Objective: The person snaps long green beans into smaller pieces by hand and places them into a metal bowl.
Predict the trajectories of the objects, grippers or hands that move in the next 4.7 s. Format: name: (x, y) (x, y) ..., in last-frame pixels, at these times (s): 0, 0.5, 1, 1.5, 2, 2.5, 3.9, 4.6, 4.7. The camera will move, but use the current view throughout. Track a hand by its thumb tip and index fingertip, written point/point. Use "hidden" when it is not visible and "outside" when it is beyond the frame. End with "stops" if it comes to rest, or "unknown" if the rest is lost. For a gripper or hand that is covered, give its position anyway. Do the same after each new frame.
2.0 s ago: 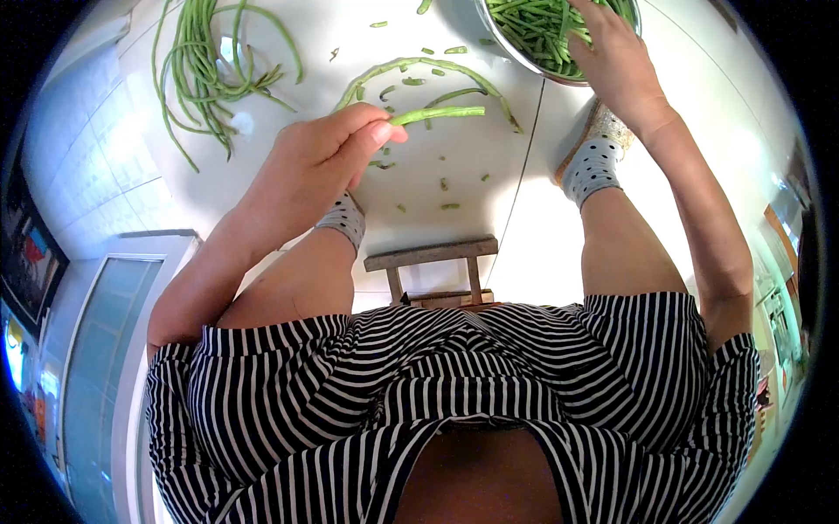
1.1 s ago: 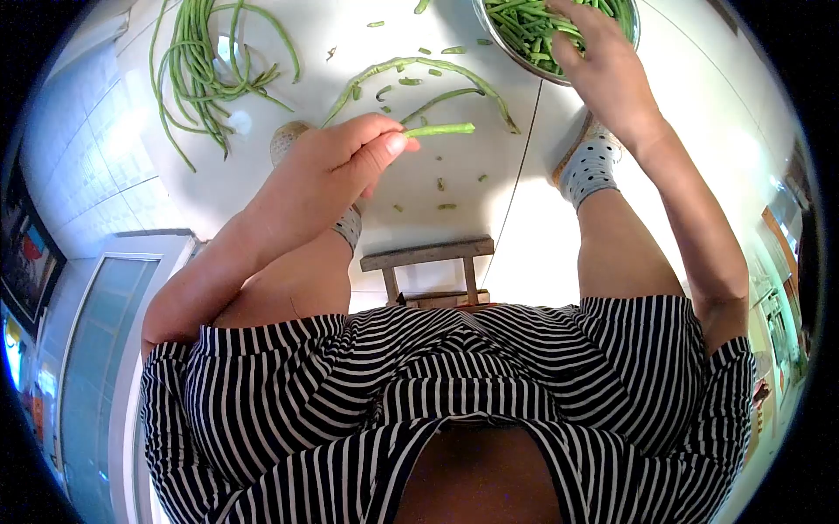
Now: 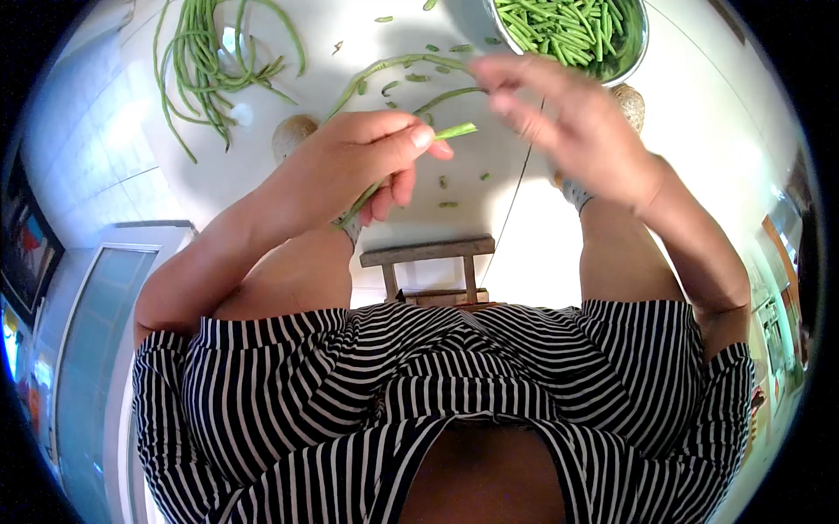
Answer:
long green bean: (404, 157) (416, 174) (411, 170) (447, 144) (467, 128) (598, 31) hidden hidden hidden
long green bean: hidden hidden hidden hidden hidden hidden outside (338, 118) (367, 99)
left hand: (426, 124)/(439, 155) (444, 154)/(442, 183) (452, 135)/(458, 165) (454, 113)/(481, 118) (428, 163)/(427, 167) (373, 108)/(379, 99) (201, 89)/(198, 75) (381, 164)/(391, 144) (403, 159)/(412, 131)
right hand: (503, 103)/(484, 74) (459, 167)/(463, 149) (533, 53)/(514, 74) (448, 140)/(426, 136) (476, 132)/(468, 116) (588, 43)/(588, 21) (551, 50)/(493, 55) (474, 170)/(463, 163) (479, 167)/(464, 162)

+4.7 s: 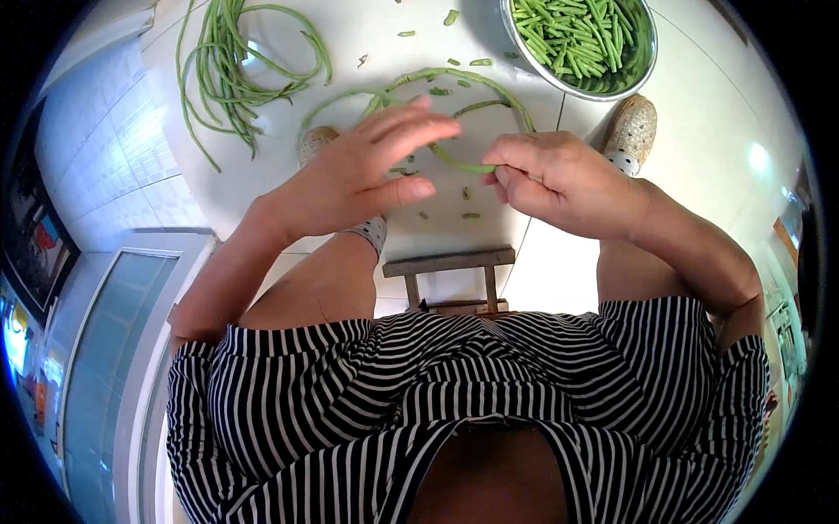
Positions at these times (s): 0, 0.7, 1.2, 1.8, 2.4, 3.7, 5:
long green bean: (400, 111) (386, 150) (392, 158) (411, 142) (431, 153) (439, 147) (442, 152)
left hand: (435, 170)/(442, 143) (418, 147)/(415, 166) (425, 164)/(421, 163) (417, 149)/(426, 162) (423, 156)/(421, 167) (430, 154)/(437, 172) (428, 164)/(428, 171)
right hand: (505, 178)/(492, 173) (486, 153)/(453, 101) (501, 169)/(491, 152) (580, 56)/(571, 25) (529, 136)/(521, 119) (520, 141)/(522, 128) (596, 50)/(587, 41)

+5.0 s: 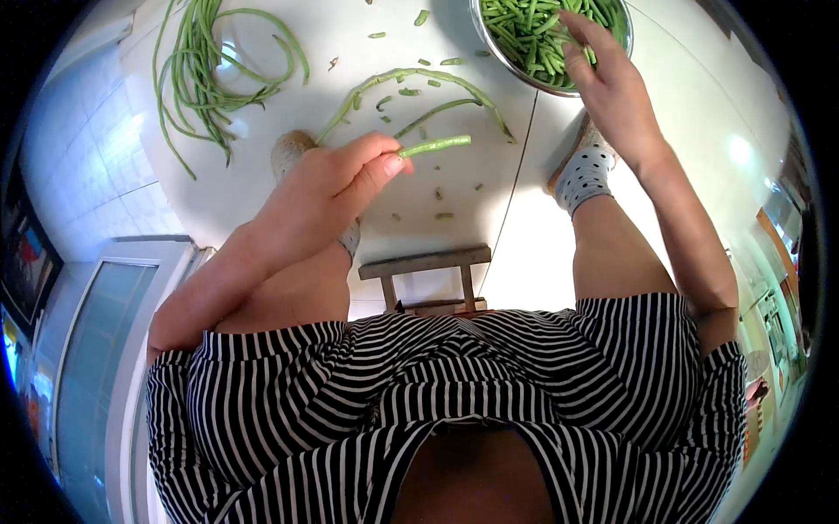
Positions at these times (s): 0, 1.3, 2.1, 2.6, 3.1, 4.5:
long green bean: (406, 152) (417, 129) (410, 140) (420, 147) (429, 147) (444, 149)
left hand: (392, 165)/(394, 172) (407, 139)/(417, 155) (400, 146)/(413, 169) (404, 162)/(412, 175) (420, 156)/(426, 172) (431, 150)/(447, 118)
right hand: (566, 44)/(557, 35) (470, 136)/(467, 116) (538, 53)/(534, 24) (478, 138)/(471, 122) (522, 76)/(500, 87) (454, 166)/(428, 134)

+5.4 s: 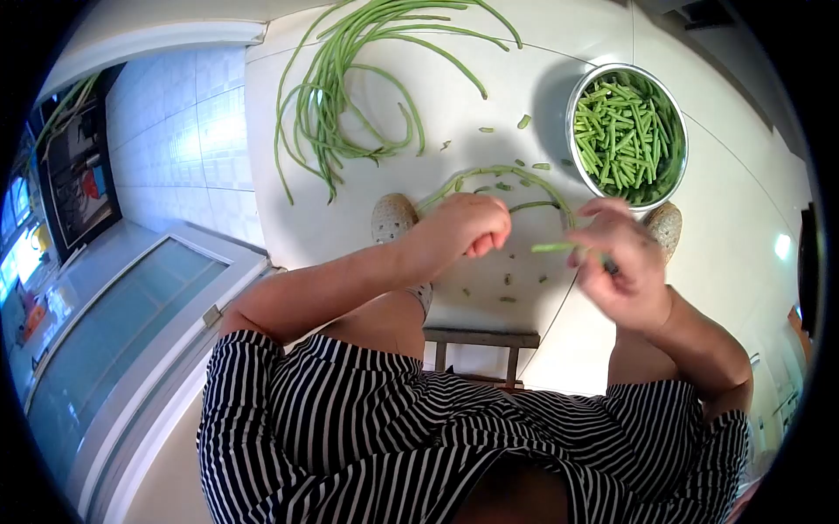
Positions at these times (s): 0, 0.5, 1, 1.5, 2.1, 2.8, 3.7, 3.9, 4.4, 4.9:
long green bean: (400, 37) (400, 37) (391, 70) (485, 193) (420, 216) (446, 224) (452, 228) (450, 231) (470, 232) (485, 228)
left hand: (502, 232)/(496, 248) (456, 130)/(463, 115) (457, 93)/(454, 82) (502, 192)/(500, 176) (475, 237)/(488, 221) (481, 230)/(486, 212) (502, 242)/(502, 231) (494, 241)/(492, 230) (506, 255)/(509, 238) (495, 226)/(497, 212)
right hand: (580, 250)/(571, 234) (652, 163)/(649, 125) (610, 191)/(600, 170) (557, 210)/(557, 189) (550, 228)/(549, 220) (562, 247)/(558, 236) (587, 220)/(579, 224) (622, 167)/(616, 159) (551, 264)/(550, 256) (626, 173)/(612, 187)

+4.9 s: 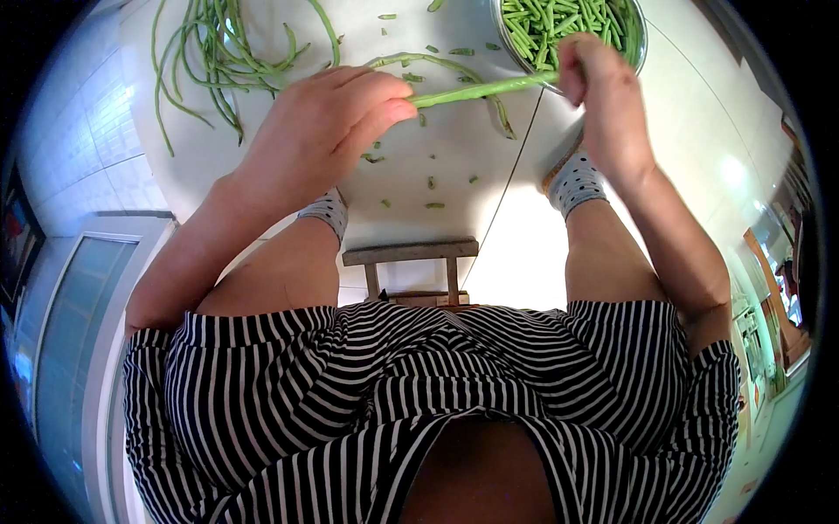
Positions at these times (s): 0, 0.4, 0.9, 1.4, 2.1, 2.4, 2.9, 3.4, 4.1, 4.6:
long green bean: (361, 105) (365, 119) (385, 121) (390, 130) (400, 133) (414, 141) (406, 121) (410, 134) (404, 127) (420, 136)
left hand: (395, 113)/(397, 96) (400, 132)/(399, 114) (407, 126)/(407, 105) (403, 141)/(399, 124) (397, 150)/(396, 127) (418, 154)/(411, 134) (395, 136)/(390, 121) (397, 148)/(391, 129) (393, 137)/(388, 130) (416, 144)/(405, 142)
right hand: (577, 47)/(557, 64) (517, 90)/(499, 63) (552, 73)/(537, 79) (505, 112)/(494, 88) (570, 48)/(563, 22) (482, 144)/(483, 133) (589, 38)/(577, 24) (492, 139)/(492, 122) (543, 60)/(539, 39) (502, 134)/(502, 125)

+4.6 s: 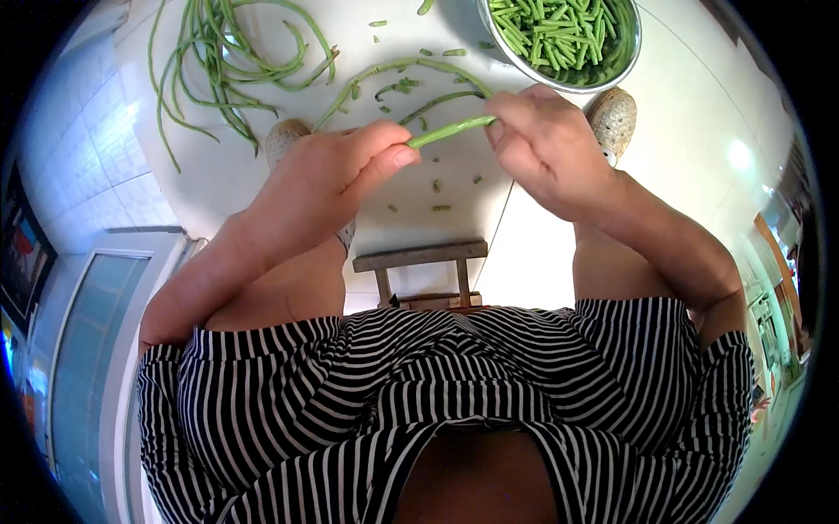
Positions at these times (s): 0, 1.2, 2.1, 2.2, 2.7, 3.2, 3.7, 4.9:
long green bean: (413, 143) (421, 132) (437, 141) (436, 135) (381, 164) (420, 156) (381, 138) (427, 117)
left hand: (408, 152)/(399, 149) (419, 149)/(411, 152) (427, 152)/(424, 161) (421, 141)/(421, 152) (417, 120)/(435, 151) (425, 151)/(426, 185) (394, 109)/(415, 156) (411, 95)/(444, 161)
right hand: (495, 135)/(495, 125) (496, 123)/(492, 116) (491, 143)/(484, 140) (512, 107)/(505, 117) (463, 139)/(447, 106) (479, 164)/(471, 142) (553, 44)/(549, 18) (461, 97)/(433, 100)

